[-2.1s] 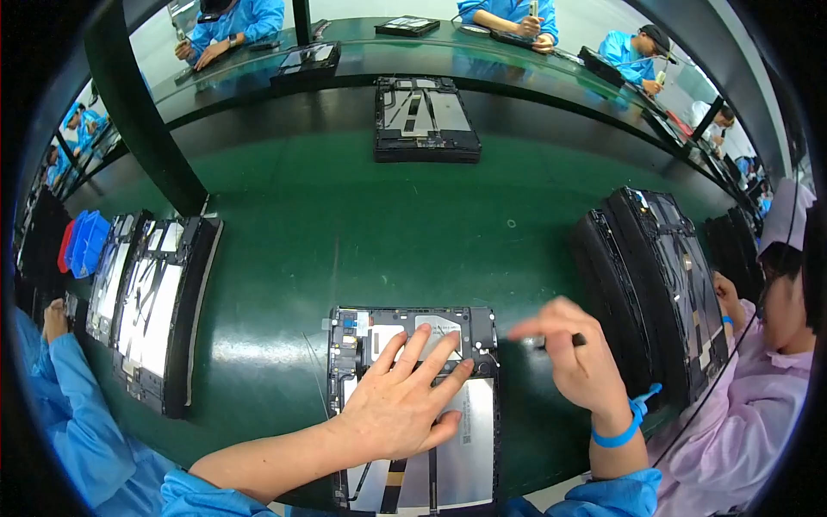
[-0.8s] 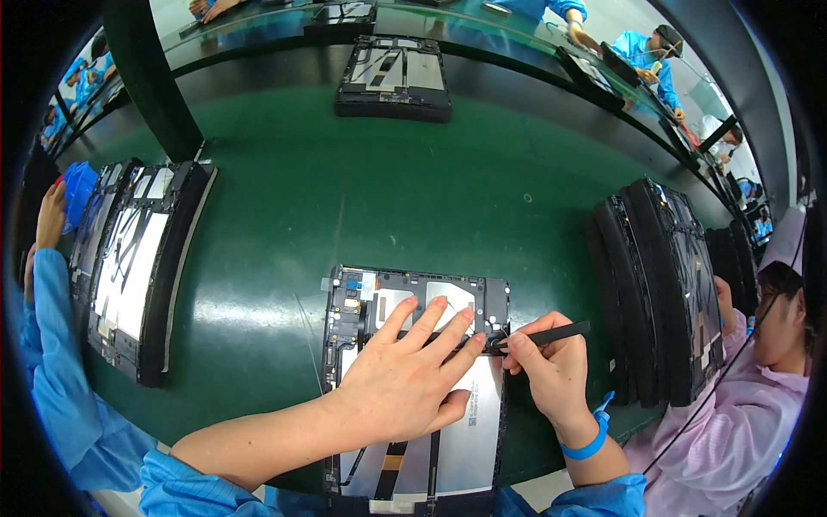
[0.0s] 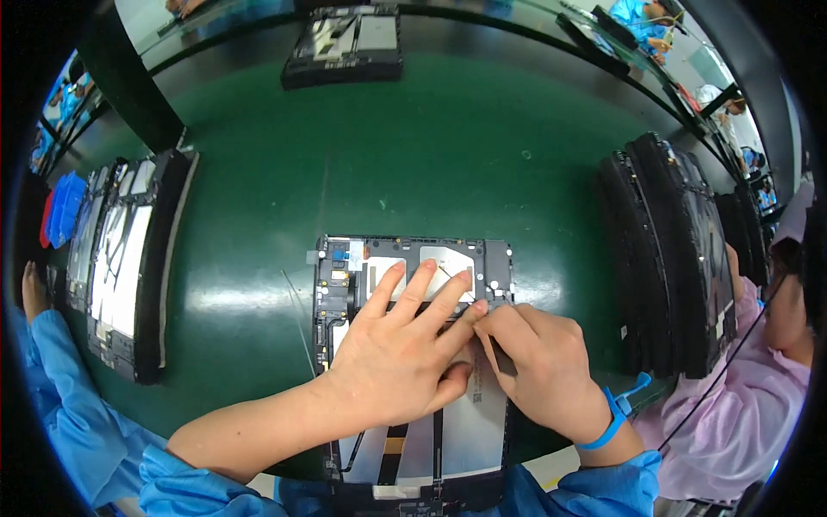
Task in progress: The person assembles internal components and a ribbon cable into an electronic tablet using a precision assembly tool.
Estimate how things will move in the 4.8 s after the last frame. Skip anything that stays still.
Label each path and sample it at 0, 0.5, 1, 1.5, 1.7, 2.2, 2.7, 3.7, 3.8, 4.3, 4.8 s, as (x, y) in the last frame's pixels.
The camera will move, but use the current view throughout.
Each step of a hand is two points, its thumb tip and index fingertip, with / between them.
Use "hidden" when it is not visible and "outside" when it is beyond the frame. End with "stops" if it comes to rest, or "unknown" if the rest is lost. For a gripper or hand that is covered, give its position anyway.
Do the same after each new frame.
flat black pry tool: (501, 354) (425, 370) (345, 381) (347, 393) (344, 388) (339, 377) (333, 366) (325, 352) (327, 359) (331, 352) (343, 354)
left hand: (463, 366)/(470, 308) (305, 438)/(290, 417) (370, 481)/(344, 452) (368, 480)/(344, 448) (368, 479)/(344, 447) (365, 481)/(346, 447) (367, 483)/(347, 447) (371, 461)/(345, 407) stops
right hand: (490, 335)/(491, 333) (446, 373)/(419, 352) (353, 405)/(340, 393) (352, 400)/(338, 398) (349, 403)/(338, 393) (365, 429)/(357, 417) (358, 388)/(359, 378) (344, 388)/(356, 363) (345, 389)/(356, 366) (350, 385)/(359, 364) (356, 385)/(362, 364)

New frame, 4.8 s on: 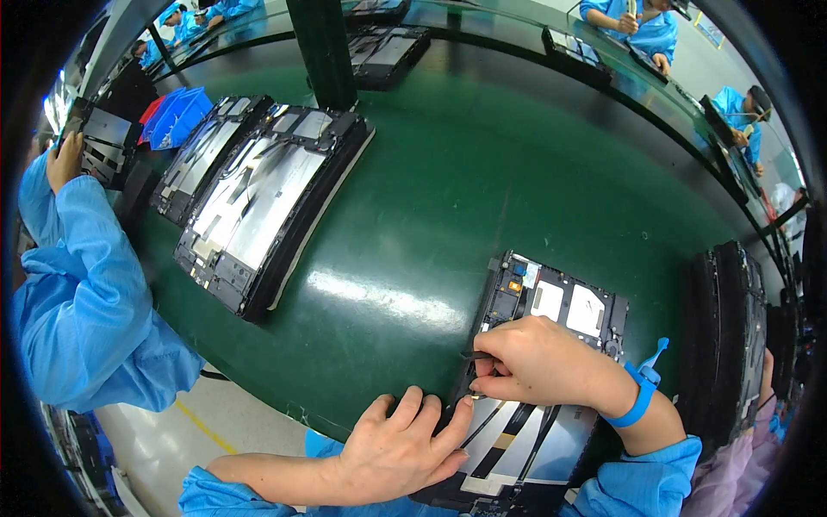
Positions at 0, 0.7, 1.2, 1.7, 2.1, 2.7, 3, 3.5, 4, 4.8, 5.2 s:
open tablet assembly with silver panel: (530, 390) (530, 390) (530, 390) (530, 390) (530, 390) (530, 390) (530, 390) (530, 390) (530, 390) (530, 390) (541, 375)
flat black pry tool: (479, 355) (496, 284) (488, 284) (515, 273) (532, 348) (544, 322) (533, 284) (520, 280) (510, 277) (628, 263) (620, 445)
left hand: (459, 453)/(465, 404) (467, 416)/(473, 366) (476, 336)/(466, 304) (483, 328)/(468, 299) (489, 329)/(477, 300) (493, 327)/(479, 296) (492, 332)/(478, 301) (490, 329)/(474, 304) (476, 359)/(489, 326) (454, 347)/(447, 292) (456, 468)/(433, 411)
right hand: (482, 385)/(494, 368) (495, 315)/(505, 306) (498, 315)/(502, 306) (527, 282)/(523, 263) (502, 374)/(494, 367) (511, 328)/(510, 322) (536, 291)/(523, 278) (512, 316)/(524, 304) (504, 314)/(516, 301) (606, 265)/(584, 270) (585, 450)/(581, 425)

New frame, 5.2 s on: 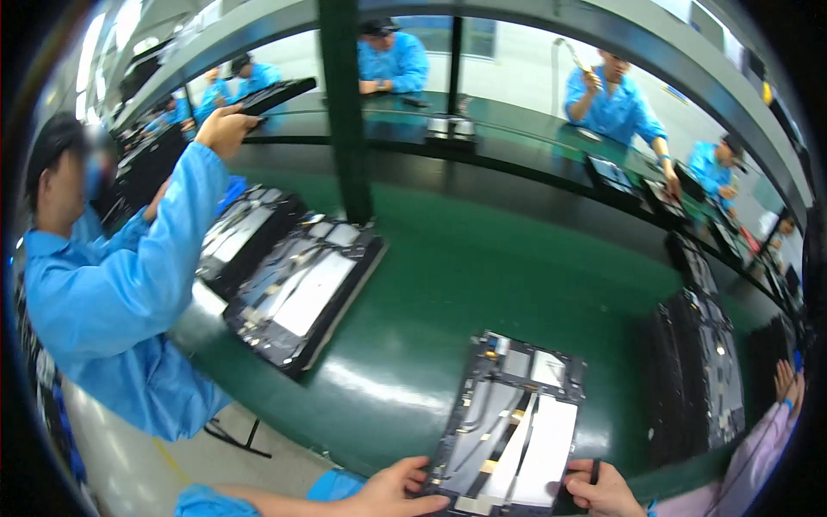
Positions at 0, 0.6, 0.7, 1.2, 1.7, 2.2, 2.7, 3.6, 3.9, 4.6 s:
open tablet assembly with silver panel: (512, 427) (284, 284) stops
open tablet assembly with silver panel: (713, 364) (713, 364) (713, 364) (713, 364) (696, 373) (525, 415) (485, 424) (512, 428) stops
flat black pry tool: (594, 474) (328, 317) hidden hidden hidden hidden (541, 351) (481, 421) (494, 400) (521, 352)
left hand: (446, 502)/(423, 464) (202, 296)/(210, 293) (196, 298)/(215, 298) (559, 452)/(581, 413) (702, 414)/(666, 414) (457, 474)/(447, 449) outside/(408, 481) outside/(472, 508) outside/(490, 499) (464, 375)/(459, 373)
right hand: (561, 482)/(557, 467) (300, 318)/(321, 331) (294, 318)/(321, 337) (672, 368)/(662, 361) (726, 370)/(723, 385) (566, 447)/(578, 433) (526, 356)/(532, 346) (497, 448)/(495, 439) (441, 445)/(440, 438) (504, 372)/(510, 358)

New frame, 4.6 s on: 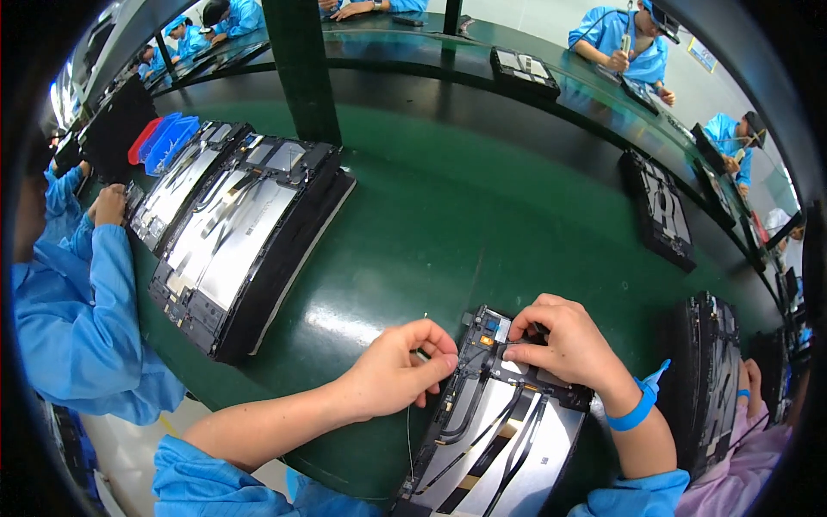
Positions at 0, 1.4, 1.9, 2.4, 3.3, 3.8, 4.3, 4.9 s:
left hand: (456, 359)/(450, 354) (453, 384)/(443, 371) (454, 387)/(444, 376) (460, 380)/(445, 378) (468, 381)/(452, 376) (461, 375)/(457, 331) (472, 371)/(520, 297) (488, 372)/(546, 311)
right hand: (508, 357)/(518, 338) (508, 342)/(521, 335) (512, 347)/(528, 343) (518, 355)/(522, 346) (510, 366)/(530, 367) (507, 395)/(517, 397) (503, 399)/(515, 401) (535, 385)/(547, 384)

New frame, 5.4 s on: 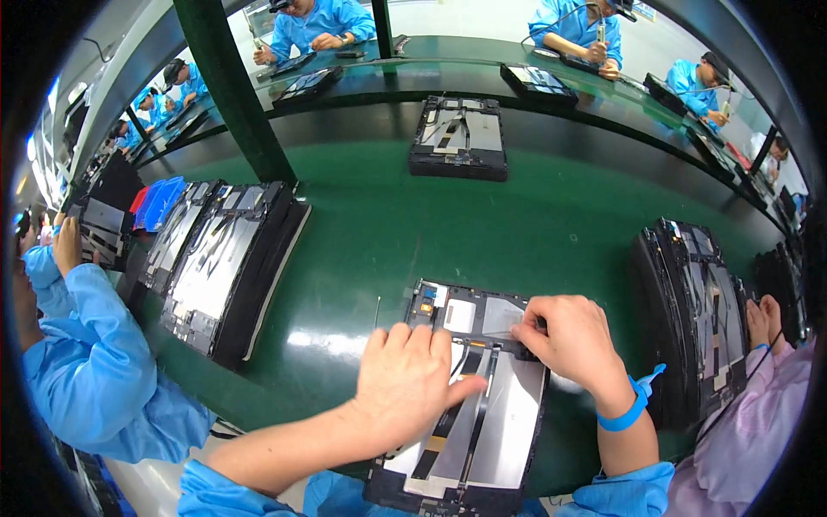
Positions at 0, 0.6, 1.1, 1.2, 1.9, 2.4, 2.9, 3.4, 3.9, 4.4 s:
flat black pry tool: (540, 323) (552, 328) (559, 342) (561, 340) (551, 333) (551, 332) (582, 352) (560, 317) (561, 339) (562, 362)
left hand: (467, 380)/(434, 348) (488, 387)/(468, 351) (494, 384)/(518, 356) (494, 386)/(518, 359) (496, 384)/(519, 359) (498, 395)/(515, 353) (495, 398)/(515, 352) stops
right hand: (521, 327)/(537, 329) (532, 334)/(546, 332) (540, 356)/(549, 355) (541, 356)/(549, 356) (538, 359)/(553, 355) (536, 351)/(543, 338) (546, 361)/(555, 361) (529, 329)/(537, 324) (534, 301)/(536, 303) (545, 371)/(545, 361)

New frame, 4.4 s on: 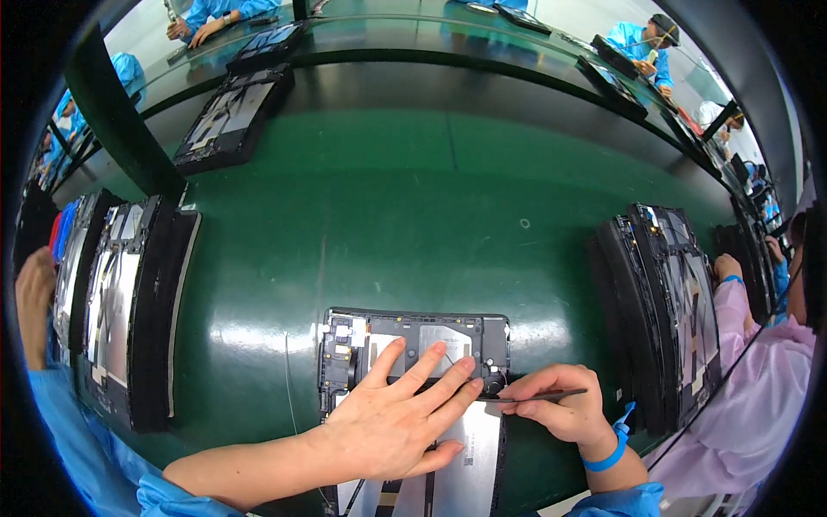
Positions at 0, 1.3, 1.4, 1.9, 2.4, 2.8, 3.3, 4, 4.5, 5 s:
flat black pry tool: (536, 396) (549, 372) (547, 376) (546, 382) (544, 386) (548, 376) (331, 442) (384, 453) (367, 441) (359, 438)
left hand: (457, 446)/(469, 387) (463, 443)/(476, 384) (462, 444)/(476, 383) (462, 442)/(476, 382) (463, 442)/(475, 381) (472, 435)/(483, 369) outside/(325, 502) outside/(356, 490) outside/(352, 492) outside/(350, 494)
right hand: (516, 408)/(515, 396) (515, 375)/(521, 372) (510, 381)/(518, 375) (507, 389)/(514, 386) (501, 391)/(508, 386) (527, 379)/(527, 376) (323, 460)/(304, 442) (382, 478)/(383, 460) (357, 455)/(366, 441) (355, 450)/(359, 434)

